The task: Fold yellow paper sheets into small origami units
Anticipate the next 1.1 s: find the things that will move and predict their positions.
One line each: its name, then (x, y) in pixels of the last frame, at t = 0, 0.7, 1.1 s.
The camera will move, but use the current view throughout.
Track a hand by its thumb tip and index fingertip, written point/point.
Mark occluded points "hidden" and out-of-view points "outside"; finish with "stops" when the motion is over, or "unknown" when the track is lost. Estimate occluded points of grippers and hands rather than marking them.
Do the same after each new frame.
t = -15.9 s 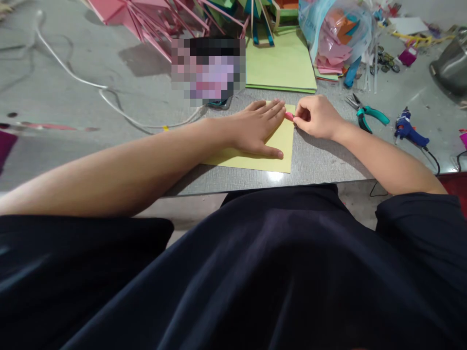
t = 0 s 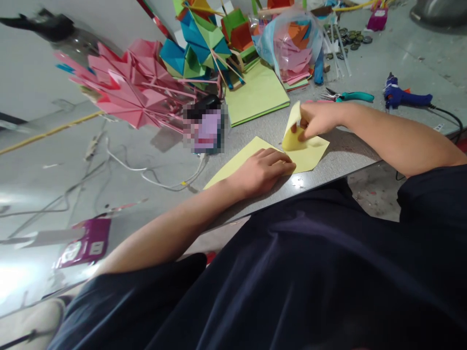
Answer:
left hand: (283, 169)/(295, 170) (283, 169)/(301, 169) (293, 177)/(305, 173)
right hand: (302, 142)/(294, 136) (307, 145)/(300, 141) (311, 151)/(303, 145)

